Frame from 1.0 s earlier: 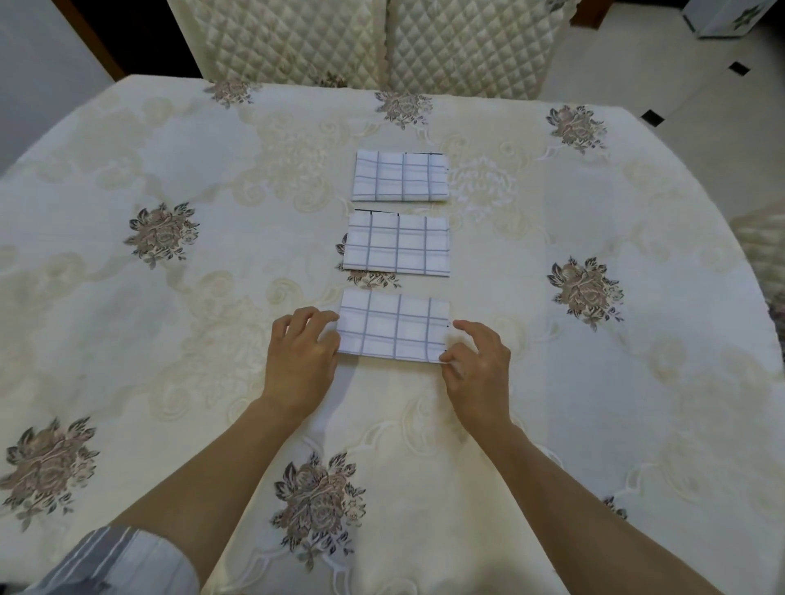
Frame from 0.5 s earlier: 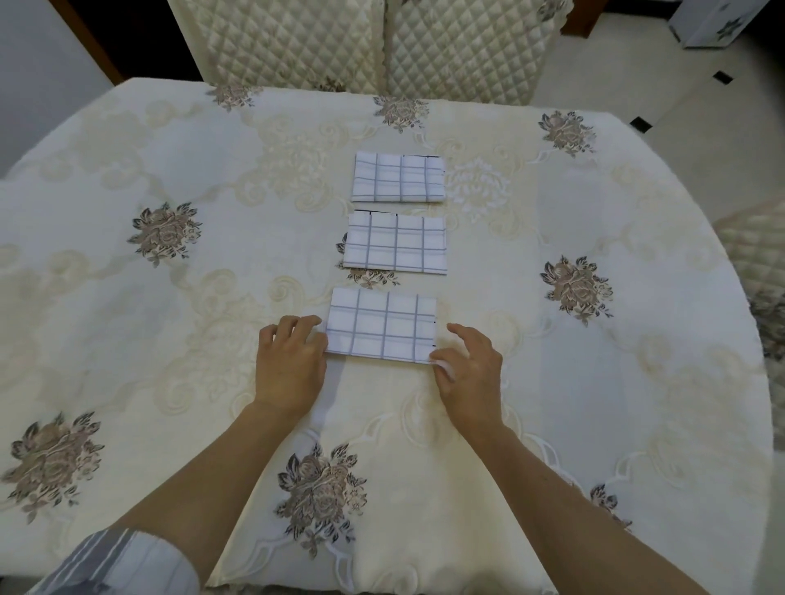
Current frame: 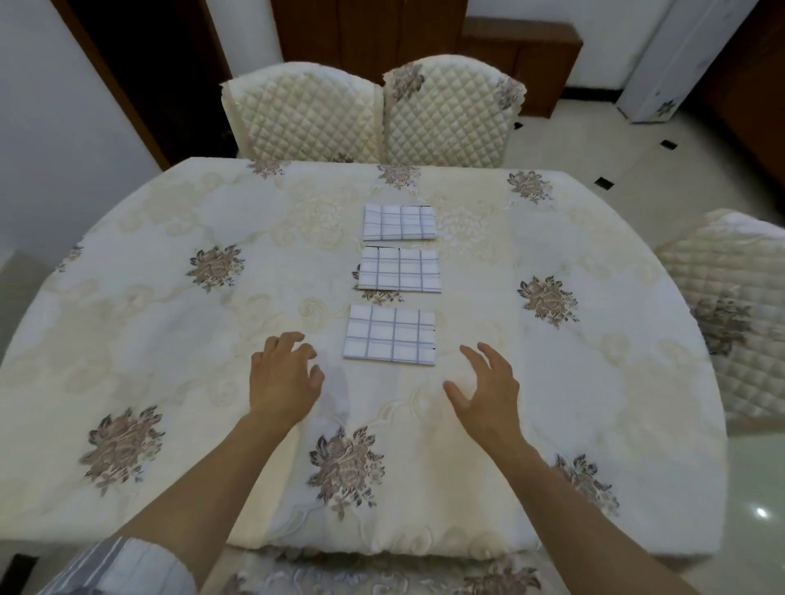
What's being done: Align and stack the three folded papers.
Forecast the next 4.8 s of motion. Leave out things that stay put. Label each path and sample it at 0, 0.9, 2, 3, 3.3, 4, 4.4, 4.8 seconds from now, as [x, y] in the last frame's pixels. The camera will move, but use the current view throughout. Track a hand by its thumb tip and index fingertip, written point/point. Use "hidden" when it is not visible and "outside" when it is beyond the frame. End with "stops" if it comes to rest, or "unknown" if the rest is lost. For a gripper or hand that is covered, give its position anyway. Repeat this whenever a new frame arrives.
left hand: [312, 368]/[310, 359] [280, 369]/[278, 350] [351, 333]/[338, 325] [356, 327]/[358, 320] [360, 324]/[362, 317] [348, 289]/[350, 274] [353, 285]/[356, 273] [357, 292]/[361, 276]
right hand: [447, 382]/[464, 347] [387, 399]/[427, 373] [442, 317]/[450, 324] [434, 312]/[443, 312] [435, 312]/[445, 312] [446, 274]/[457, 269] [443, 269]/[447, 272] [445, 272]/[447, 275]

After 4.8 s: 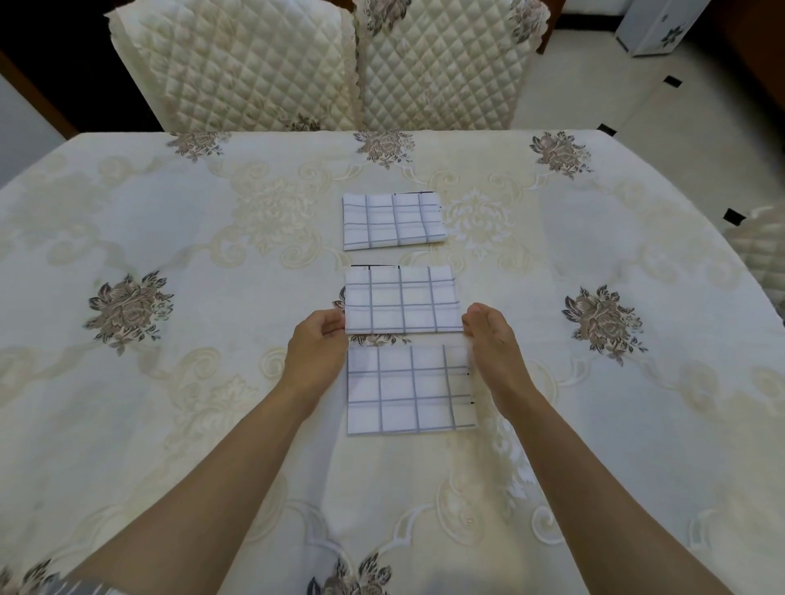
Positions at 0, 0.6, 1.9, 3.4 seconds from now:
folded grid-patterned paper: [394, 221] [394, 221] [399, 226] [401, 239]
left hand: [344, 341]/[348, 315] [343, 351]/[350, 322] [344, 255]/[346, 233] [351, 271]/[352, 253]
right hand: [473, 306]/[471, 303] [478, 316]/[472, 317] [475, 219]/[447, 230] [465, 254]/[449, 248]

